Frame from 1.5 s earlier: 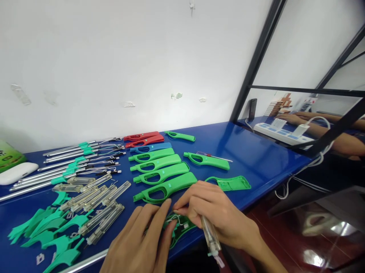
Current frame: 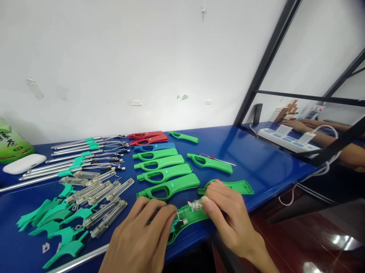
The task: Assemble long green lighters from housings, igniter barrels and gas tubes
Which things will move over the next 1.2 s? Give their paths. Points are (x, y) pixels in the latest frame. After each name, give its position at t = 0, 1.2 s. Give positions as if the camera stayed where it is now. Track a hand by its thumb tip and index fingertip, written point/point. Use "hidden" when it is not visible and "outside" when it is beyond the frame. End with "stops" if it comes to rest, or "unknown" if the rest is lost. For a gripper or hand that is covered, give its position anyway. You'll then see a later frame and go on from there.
right hand: (201, 197)/(210, 217) (192, 208)/(186, 208)

